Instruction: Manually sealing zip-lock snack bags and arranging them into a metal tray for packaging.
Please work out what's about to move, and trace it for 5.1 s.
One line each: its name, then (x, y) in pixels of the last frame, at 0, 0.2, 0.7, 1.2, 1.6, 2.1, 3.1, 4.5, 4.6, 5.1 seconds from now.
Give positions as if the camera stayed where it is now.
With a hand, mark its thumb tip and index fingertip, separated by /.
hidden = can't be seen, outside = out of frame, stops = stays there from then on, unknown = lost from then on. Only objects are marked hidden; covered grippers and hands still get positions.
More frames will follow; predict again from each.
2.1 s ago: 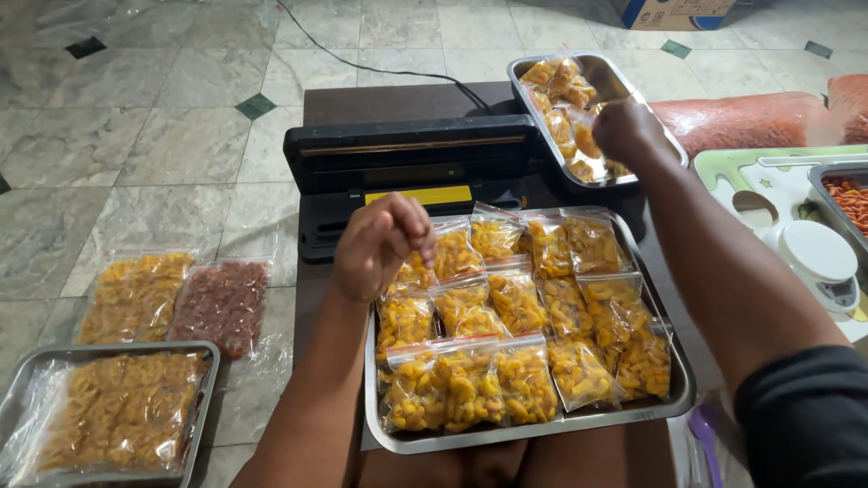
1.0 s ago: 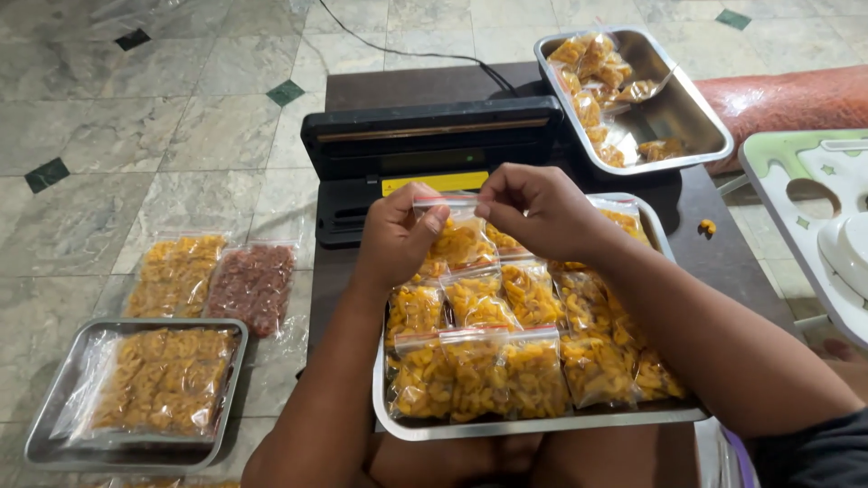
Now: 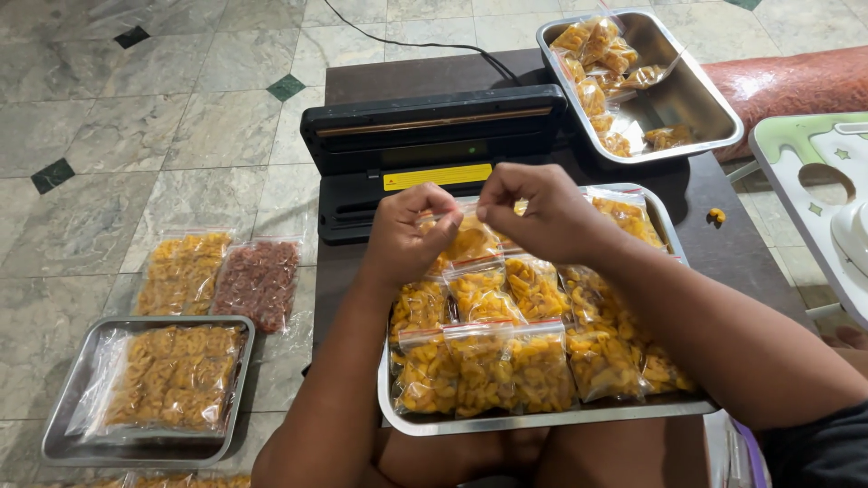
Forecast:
small zip bag of yellow snacks: (468, 235) (480, 218) (472, 197) (445, 188) (442, 202) (440, 189) (458, 199) (473, 194) stops
left hand: (460, 214)/(459, 215) (443, 204)/(445, 205) (466, 233)/(467, 204) (450, 219)/(443, 194) (444, 212)/(440, 197) (430, 190)/(428, 194) (467, 223)/(459, 196) (472, 233)/(468, 186) (472, 226)/(471, 196) (463, 220)/(463, 205)
right hand: (485, 208)/(484, 212) (511, 185)/(505, 188) (504, 165)/(502, 167) (506, 177)/(504, 175) (490, 203)/(489, 195) (471, 238)/(472, 224) (479, 231)/(472, 177) (471, 223)/(477, 203) stops

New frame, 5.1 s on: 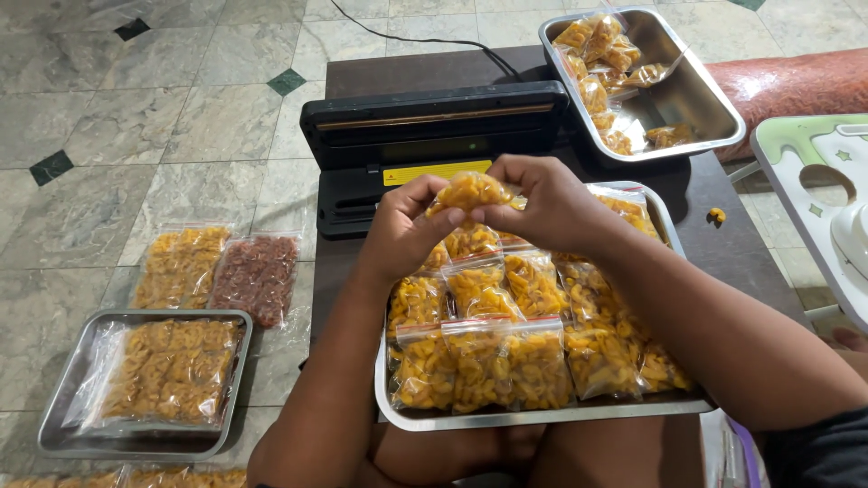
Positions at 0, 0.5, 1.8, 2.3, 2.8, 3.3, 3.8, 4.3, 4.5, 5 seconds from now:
small zip bag of yellow snacks: (471, 194) (463, 222) (475, 222) (484, 206) (407, 298) (410, 300) (422, 301) stops
small zip bag of yellow snacks: hidden hidden hidden hidden hidden hidden (638, 119) (617, 131) (614, 132) (583, 95)
left hand: (463, 214)/(463, 198) (461, 202)/(460, 227) (467, 217)/(467, 221) (307, 166)/(375, 166) (275, 180)/(355, 169) (266, 203)/(356, 172) (277, 203)/(377, 181) (262, 218)/(379, 166) (243, 203)/(383, 180) (461, 218)/(453, 180)
right hand: (473, 218)/(484, 198) (471, 235)/(478, 211) (471, 243)/(482, 219) (480, 209)/(490, 194) (415, 350)/(411, 305) (431, 348)/(406, 321) outside/(824, 213) (606, 152)/(619, 113) (610, 155)/(617, 110) (572, 87)/(599, 98)

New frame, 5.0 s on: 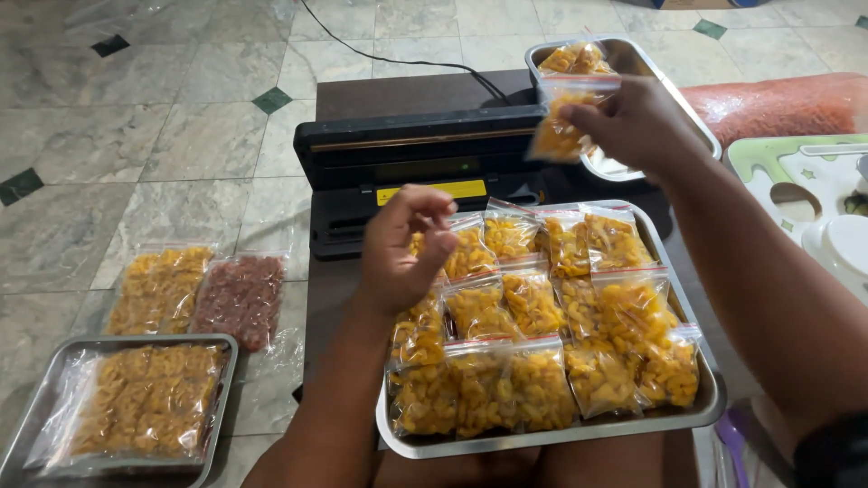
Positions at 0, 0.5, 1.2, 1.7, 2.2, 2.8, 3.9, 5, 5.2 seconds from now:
small zip bag of yellow snacks: (570, 119) (473, 234) (463, 250) (465, 253) (472, 238) (453, 202) (443, 215) (471, 217) (473, 206)
left hand: (459, 241)/(450, 203) (474, 240)/(470, 223) (475, 236)/(470, 223) (470, 228)/(467, 239) (443, 216)/(442, 227) (461, 226)/(456, 209) (449, 222)/(443, 211) (469, 237)/(465, 219) (462, 222)/(451, 192)
right hand: (560, 112)/(585, 122) (494, 224)/(482, 192) (485, 227)/(488, 229) (485, 231)/(483, 232) (502, 212)/(502, 213) (504, 195)/(501, 196) (479, 276)/(480, 237) (482, 240)/(476, 197) (487, 220)/(485, 192)

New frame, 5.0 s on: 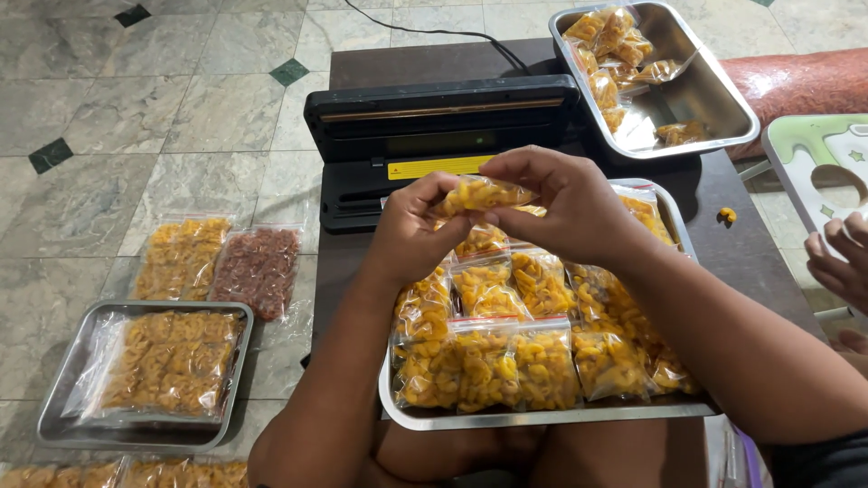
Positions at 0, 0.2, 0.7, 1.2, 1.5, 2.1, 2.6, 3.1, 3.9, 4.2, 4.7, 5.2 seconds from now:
small zip bag of yellow snacks: (481, 197) (483, 185) (470, 222) stops
small zip bag of yellow snacks: hidden hidden hidden hidden hidden (629, 45) (468, 202) (460, 211) (472, 225) (482, 205) (465, 227) (470, 204)
left hand: (477, 216)/(473, 198) (469, 201)/(459, 170) (301, 179)/(347, 139) (315, 182)/(375, 150) (325, 186)/(381, 152) (338, 184)/(394, 153) (448, 189)/(451, 179) (436, 182)/(438, 201) (462, 198)/(464, 197) (438, 185)/(445, 187) (465, 200)/(473, 210) (481, 227)/(476, 207)
right hand: (489, 220)/(485, 175) (496, 199)/(494, 169) (481, 225)/(480, 208) (636, 126)/(617, 120) (626, 85)/(643, 42) (598, 78)/(631, 71) (464, 235)/(501, 230) (500, 183)/(502, 180) (499, 196)/(502, 197) (522, 177)/(522, 181) (488, 207)/(489, 207) (503, 179)/(514, 190)

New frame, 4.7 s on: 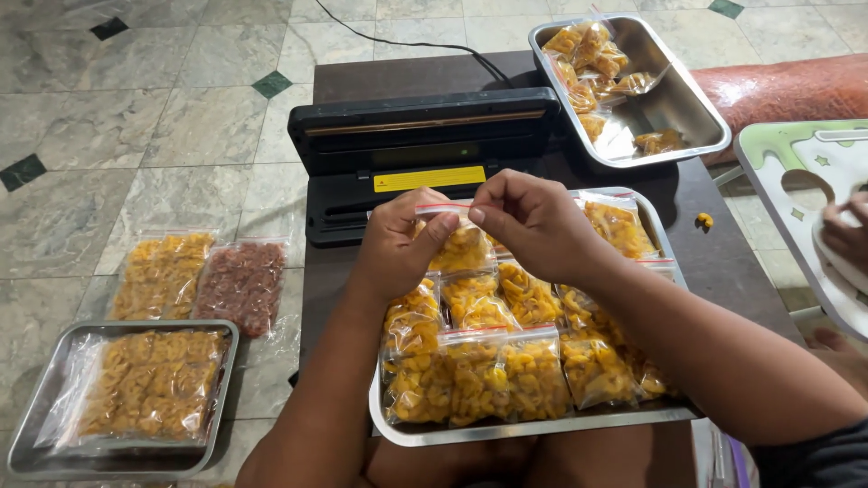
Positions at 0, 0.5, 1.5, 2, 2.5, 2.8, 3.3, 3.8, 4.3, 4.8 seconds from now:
small zip bag of yellow snacks: (453, 237) (458, 214) (435, 189) (441, 208) (456, 229) (463, 273) (475, 289) (471, 303) stops
left hand: (453, 211)/(461, 220) (470, 237)/(464, 217) (431, 200)/(395, 156) (437, 203)/(406, 146) (468, 236)/(447, 201) (340, 192)/(373, 164) (319, 183)/(372, 170) (315, 185)/(371, 171) (319, 184)/(372, 169) (335, 184)/(382, 179)
right hand: (475, 217)/(477, 217) (489, 189)/(500, 200) (486, 226)/(484, 207) (483, 230)/(469, 221) (466, 246)/(457, 206) (482, 270)/(484, 266) (500, 277)/(487, 242) (458, 282)/(455, 276) (444, 298)/(455, 298) (657, 101)/(641, 111)

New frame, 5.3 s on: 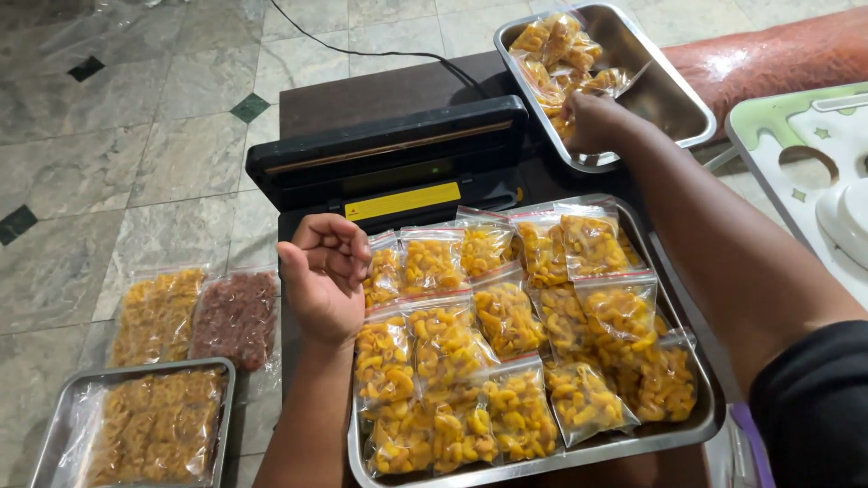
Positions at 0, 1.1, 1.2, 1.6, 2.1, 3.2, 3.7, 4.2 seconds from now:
small zip bag of yellow snacks: (564, 125) (417, 203) (414, 210) (404, 246) (410, 275) (412, 294) (442, 279) (449, 272)
left hand: (282, 247)/(350, 236) (395, 241)/(398, 232) (376, 228)/(384, 236) (375, 238)/(384, 248) (386, 254)/(399, 263) (410, 270)/(409, 273) (413, 272)/(405, 275) (423, 280)/(410, 286)
right hand: (571, 147)/(564, 122) (421, 248)/(410, 228) (417, 262)/(406, 219) (453, 270)/(432, 187) (449, 265)/(449, 262) (442, 279)/(443, 293) (472, 249)/(463, 259) (461, 246)/(466, 251)

